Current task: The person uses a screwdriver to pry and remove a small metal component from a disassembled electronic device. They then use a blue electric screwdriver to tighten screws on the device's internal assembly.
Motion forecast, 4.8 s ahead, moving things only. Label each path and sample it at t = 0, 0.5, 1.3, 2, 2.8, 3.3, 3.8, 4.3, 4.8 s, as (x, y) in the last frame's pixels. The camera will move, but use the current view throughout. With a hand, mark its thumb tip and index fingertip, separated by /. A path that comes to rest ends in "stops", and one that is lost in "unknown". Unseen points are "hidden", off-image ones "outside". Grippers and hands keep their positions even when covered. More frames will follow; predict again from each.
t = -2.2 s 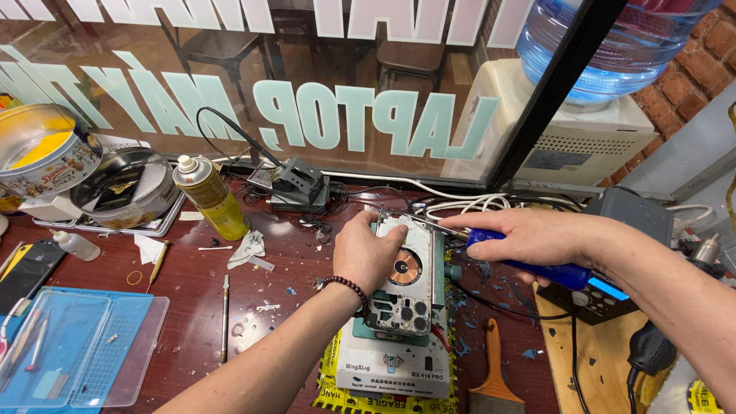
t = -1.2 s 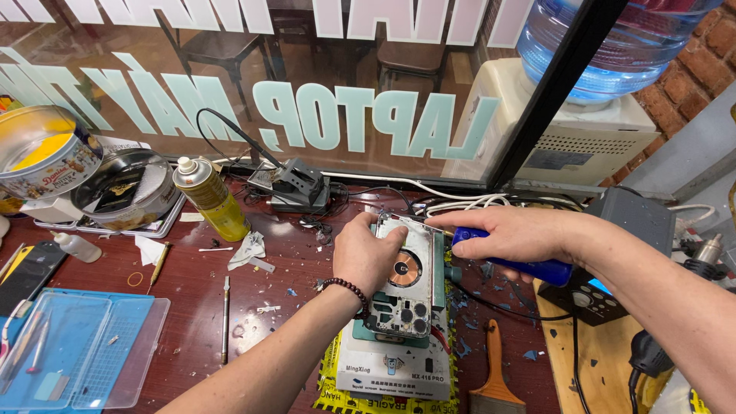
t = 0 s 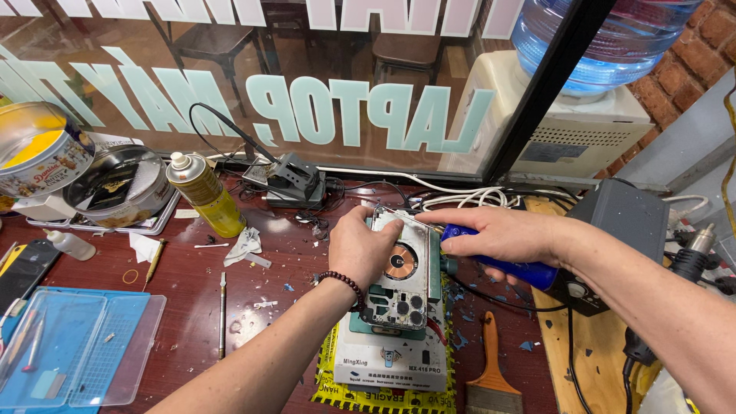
blue electric screwdriver: (488, 251) (484, 254) (481, 252) (481, 250) (481, 252) (477, 251) (472, 257) (482, 277) (480, 267)
left hand: (399, 224)/(375, 215) (389, 215)/(372, 213) (389, 217)/(372, 215) (377, 218)/(373, 212) (357, 212)/(367, 210) (356, 211)/(366, 211) (356, 211)/(365, 209) (378, 208)/(389, 209) (376, 209)/(386, 210)
right hand: (442, 249)/(417, 218) (442, 253)/(412, 219) (439, 251)/(411, 217) (438, 252)/(412, 219) (435, 251)/(408, 219) (432, 251)/(404, 219) (427, 253)/(405, 221) (437, 267)/(416, 227) (433, 258)/(418, 221)

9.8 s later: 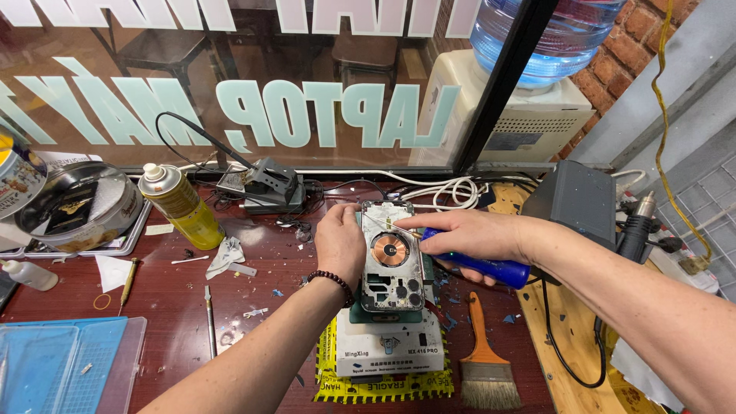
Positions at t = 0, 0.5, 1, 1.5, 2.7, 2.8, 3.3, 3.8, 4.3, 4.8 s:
right hand: (426, 251)/(394, 224) (426, 249)/(395, 221) (416, 244)/(392, 215) (418, 240)/(392, 213) (415, 240)/(393, 215) (416, 241)/(392, 215) (416, 238)/(396, 213) (415, 240)/(395, 216) (417, 239)/(395, 212) (422, 244)/(396, 215)

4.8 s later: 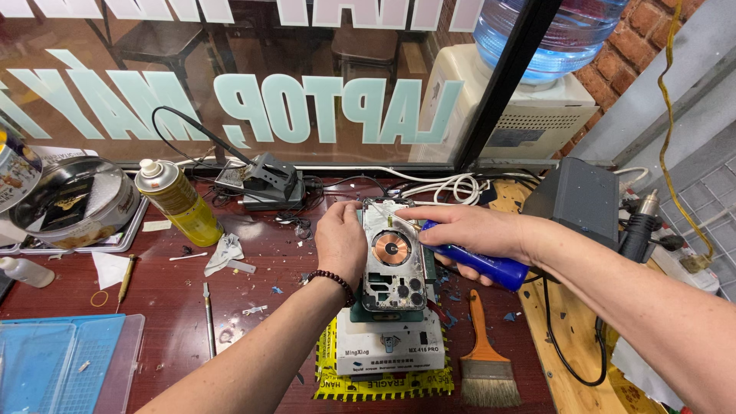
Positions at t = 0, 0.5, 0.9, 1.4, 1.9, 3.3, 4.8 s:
blue electric screwdriver: (463, 248) (460, 250) (460, 271) (459, 276) (463, 279) (455, 285) (449, 280)
left hand: (350, 206)/(361, 208) (349, 202)/(356, 202) (367, 200)/(357, 203) (363, 197)/(359, 196) (309, 207)/(310, 189) (349, 202)/(351, 192) (361, 206)/(368, 205)
right hand: (423, 242)/(396, 212) (421, 238)/(400, 205) (423, 251)/(412, 217) (422, 255)/(414, 218) (426, 255)/(421, 222) (408, 256)/(411, 225) (407, 262)/(391, 232)

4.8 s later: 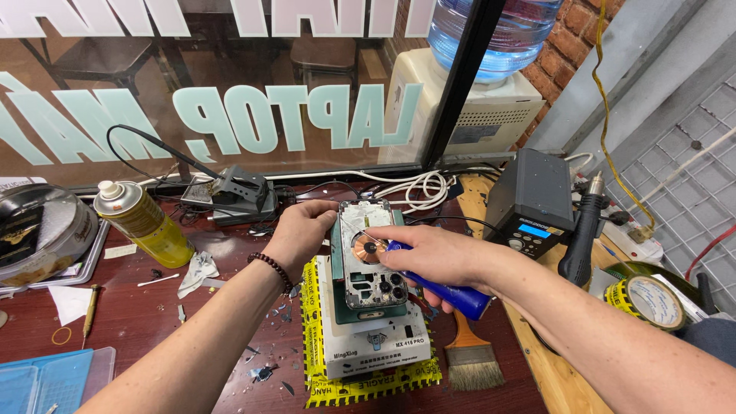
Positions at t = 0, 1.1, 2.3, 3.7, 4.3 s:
blue electric screwdriver: (427, 275) (418, 263) stops
right hand: (385, 261)/(366, 234) (374, 249)/(362, 222) (376, 243)/(367, 215) stops

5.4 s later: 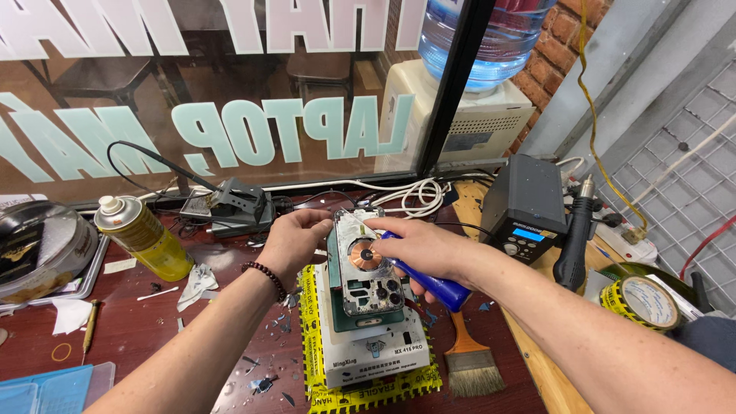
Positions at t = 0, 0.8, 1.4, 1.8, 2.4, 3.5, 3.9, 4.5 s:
blue electric screwdriver: (415, 266) (466, 321) (461, 310) (427, 291) (425, 295) (425, 282) (443, 276) (434, 280)
left hand: (331, 222)/(334, 220) (315, 285)/(315, 277) (270, 236)/(266, 239) (353, 216)/(338, 186) (383, 215)/(371, 205) stops
right hand: (373, 249)/(363, 222) (416, 305)/(379, 278) (411, 285)/(408, 249) (394, 260)/(396, 232) (396, 261)/(396, 233) (400, 254)/(399, 226) (408, 251)/(406, 222) (403, 256)/(398, 228)

